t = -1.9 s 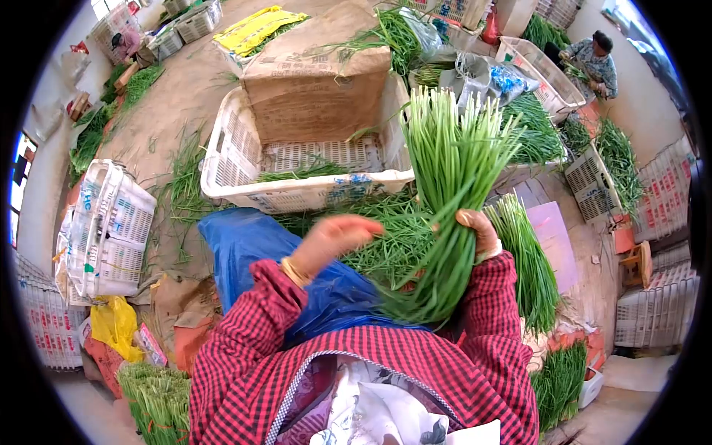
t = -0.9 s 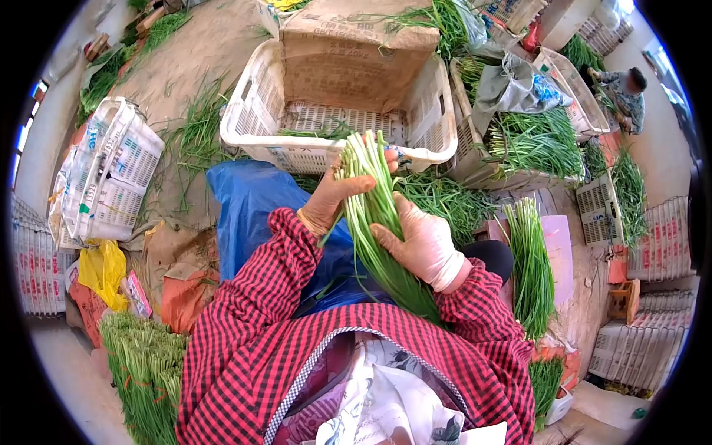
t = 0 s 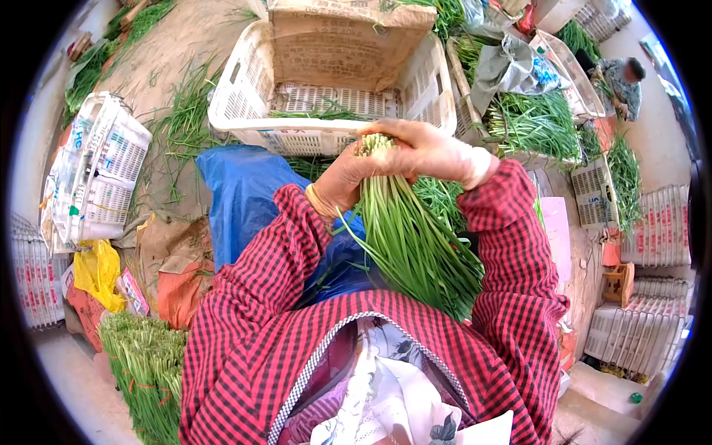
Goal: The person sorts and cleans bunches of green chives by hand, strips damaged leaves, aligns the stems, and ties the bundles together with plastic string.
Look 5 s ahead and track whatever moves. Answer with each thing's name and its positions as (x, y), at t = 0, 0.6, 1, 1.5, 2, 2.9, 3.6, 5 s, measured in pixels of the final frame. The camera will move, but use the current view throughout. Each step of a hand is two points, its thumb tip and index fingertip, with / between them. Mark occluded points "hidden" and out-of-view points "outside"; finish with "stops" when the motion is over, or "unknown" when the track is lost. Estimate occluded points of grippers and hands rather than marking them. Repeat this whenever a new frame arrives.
bunch of green chives: (406, 222) (409, 220) (398, 214) (395, 217) (391, 215) (404, 217) (328, 131) (502, 224)
left hand: (395, 163)/(405, 147) (389, 153)/(402, 137) (377, 130)/(384, 127) (369, 153)/(403, 130) (363, 145)/(377, 137) (377, 135)/(388, 120) (237, 35)/(239, 27) (532, 164)/(523, 135)
right hand: (378, 167)/(366, 137) (458, 94)/(468, 83) (372, 210)/(390, 161) (408, 190)/(369, 187) (426, 170)/(418, 168) (395, 161)/(395, 163) (479, 157)/(487, 136) (550, 197)/(528, 172)

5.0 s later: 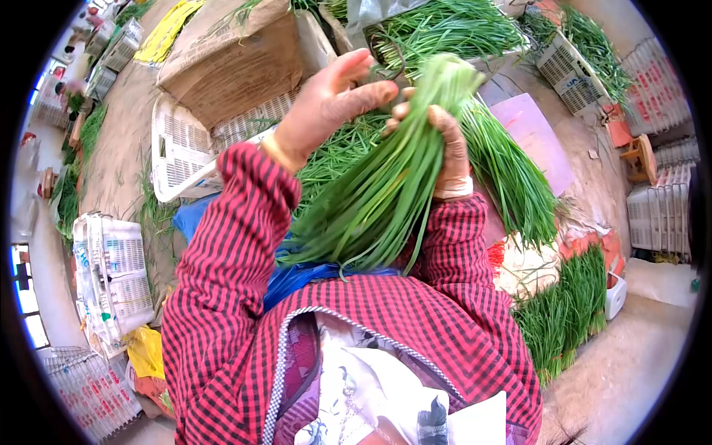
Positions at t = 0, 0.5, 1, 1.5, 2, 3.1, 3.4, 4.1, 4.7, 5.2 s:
bunch of green chives: (395, 172) (323, 174) (309, 178) (301, 177) (301, 178) (281, 158) (234, 133) (307, 129) (280, 130) (276, 126)
left hand: (382, 87)/(373, 59) (313, 79)/(331, 71) (274, 96)/(284, 86) (269, 97)/(279, 92) (267, 97)/(279, 95) (211, 82)/(222, 76) (120, 96)/(131, 92) (329, 31)/(335, 27) (293, 28)/(291, 31) (277, 25)/(273, 29)
right hand: (439, 108)/(407, 94) (340, 166)/(334, 141) (367, 160)/(370, 148) (341, 217)/(337, 210) (342, 192)/(345, 174) (404, 110)/(392, 109) (391, 145)/(401, 116) (299, 123)/(286, 81) (301, 184)/(299, 183) (279, 133)/(278, 138)

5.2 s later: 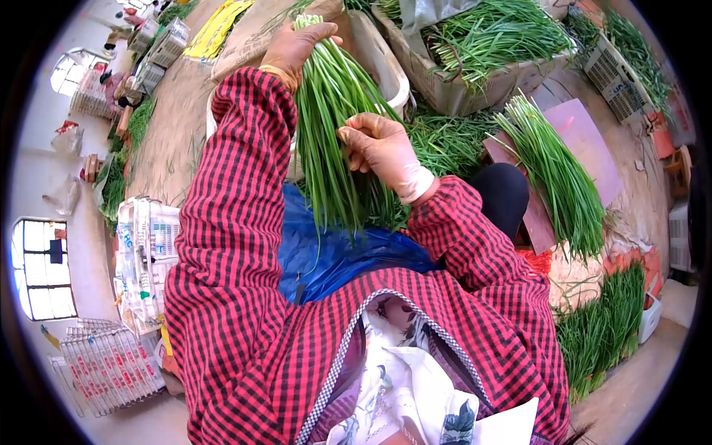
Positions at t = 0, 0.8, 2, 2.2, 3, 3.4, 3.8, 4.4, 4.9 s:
bunch of green chives: (337, 122) (312, 115) (637, 136) (665, 147) (565, 131) (550, 139) (550, 145) stops
left hand: (334, 25)/(330, 29) (291, 10)/(293, 19) unknown
right hand: (341, 130)/(340, 134) (342, 110)/(337, 82) (643, 101)/(639, 77) (656, 118)/(656, 94) (544, 130)/(559, 106) (559, 107)/(556, 115) (557, 123)/(556, 131) (557, 131)/(559, 132) (558, 126)/(559, 125)

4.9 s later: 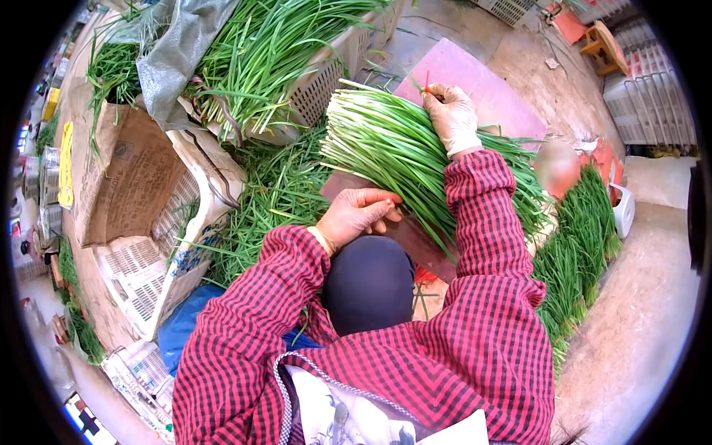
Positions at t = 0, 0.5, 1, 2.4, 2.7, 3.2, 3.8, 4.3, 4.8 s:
bunch of green chives: (412, 145) (412, 145) (426, 159) (428, 169) (430, 181) (439, 178) (445, 192) stops
bunch of green chives: (405, 174) (405, 174) (425, 175) (428, 182) (430, 189) (439, 185) (444, 198) stops
red plastic string: (398, 201) (400, 195) (408, 183) (403, 162) (405, 190) (436, 182) (428, 193) (430, 193) (424, 197)
left hand: (389, 204)/(398, 202) (390, 198)/(395, 195) (402, 188)/(409, 187) (396, 166)/(398, 175) (388, 123)/(386, 114) (373, 179)/(375, 158) (395, 187)/(385, 177) (230, 159)/(242, 156) (399, 167)/(405, 151)
right hand: (422, 96)/(424, 91) (424, 93)/(426, 86) (398, 126)/(398, 121) (400, 156)/(403, 145) (406, 162)/(410, 160) (450, 186)/(451, 177) (430, 223)/(434, 224) (433, 225)/(435, 224) (427, 239)/(425, 236)

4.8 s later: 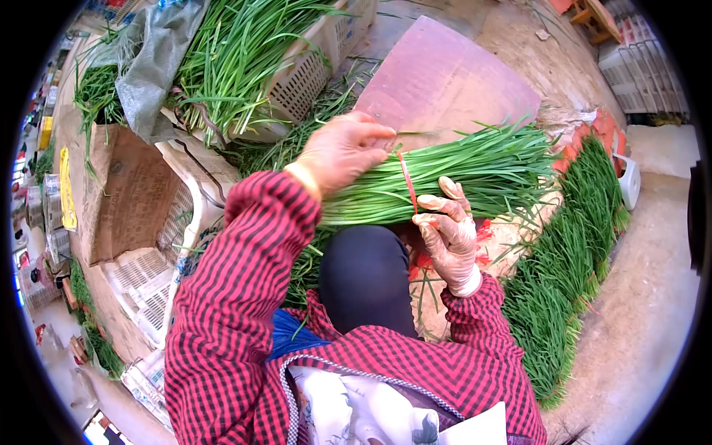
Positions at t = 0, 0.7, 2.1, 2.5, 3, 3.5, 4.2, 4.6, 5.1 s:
bunch of green chives: (434, 176) (434, 176) (437, 157) (434, 149) (480, 132) (435, 143) (443, 161) (432, 213) (482, 266)
bunch of green chives: (434, 181) (434, 181) (437, 163) (434, 155) (483, 140) (437, 150) (442, 167) (428, 219) (482, 266)
red plastic string: (408, 181) (406, 183) (411, 148) (398, 142) (399, 153) (428, 136) (395, 182) (281, 261) (485, 217)
left hand: (383, 152)/(389, 135) (386, 142)/(386, 137) (400, 195)/(400, 130) (392, 189)/(385, 145) (418, 214)/(409, 92) (370, 170)/(348, 134) (389, 202)/(384, 141) (383, 219)/(412, 190) (410, 279)/(485, 253)
right hand: (420, 224)/(418, 222) (424, 221)/(420, 219) (427, 88)/(424, 86) (435, 215)/(425, 198) (374, 189)/(382, 146) (369, 214)/(370, 195) (407, 199)/(404, 222) (388, 311)/(450, 167) (483, 303)/(493, 263)

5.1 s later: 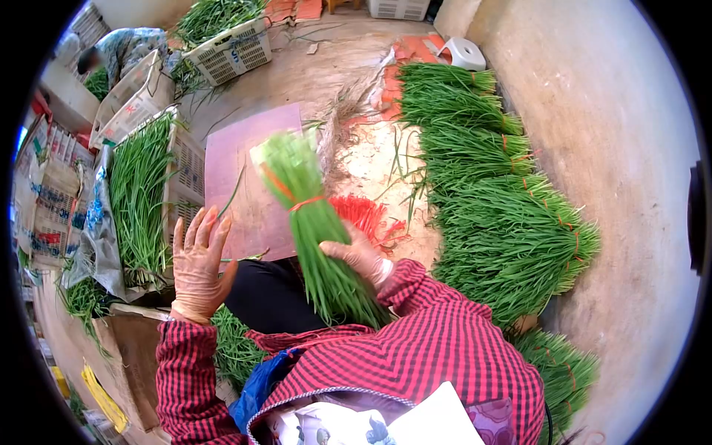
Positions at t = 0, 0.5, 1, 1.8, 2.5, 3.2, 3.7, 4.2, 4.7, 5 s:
bunch of green chives: (315, 228) (454, 79) (422, 103) (422, 103) hidden hidden hidden hidden hidden hidden
bunch of green chives: (315, 228) (454, 79) (422, 103) (422, 103) hidden hidden hidden hidden hidden hidden
red plastic string: (303, 202) (500, 55) (454, 78) hidden hidden hidden hidden hidden hidden hidden
red plastic string: hidden hidden hidden (330, 232) (319, 240) (199, 223) hidden hidden hidden hidden
white plastic crate with cardboard liner: (139, 350) (139, 350) (139, 350) (139, 350) (139, 350) (139, 350) (183, 393) (190, 439) outside outside
small pile of loose chives: hidden hidden hidden hidden (205, 385) (205, 385) (205, 385) (227, 405) (231, 406) (235, 406)
left hand: (229, 261)/(226, 218) (188, 317)/(173, 290) (212, 350)/(198, 329) (263, 240)/(265, 222) (336, 246)/(336, 243) (201, 274)/(192, 264) outside outside stops
right hand: (322, 246)/(323, 219) (465, 85)/(496, 99) (364, 223)/(368, 225) (344, 236)/(345, 240) (334, 254)/(332, 252) (346, 218)/(349, 220) (159, 344)/(145, 336) (227, 418)/(208, 405) (231, 422)/(221, 412) (237, 418)/(219, 410)

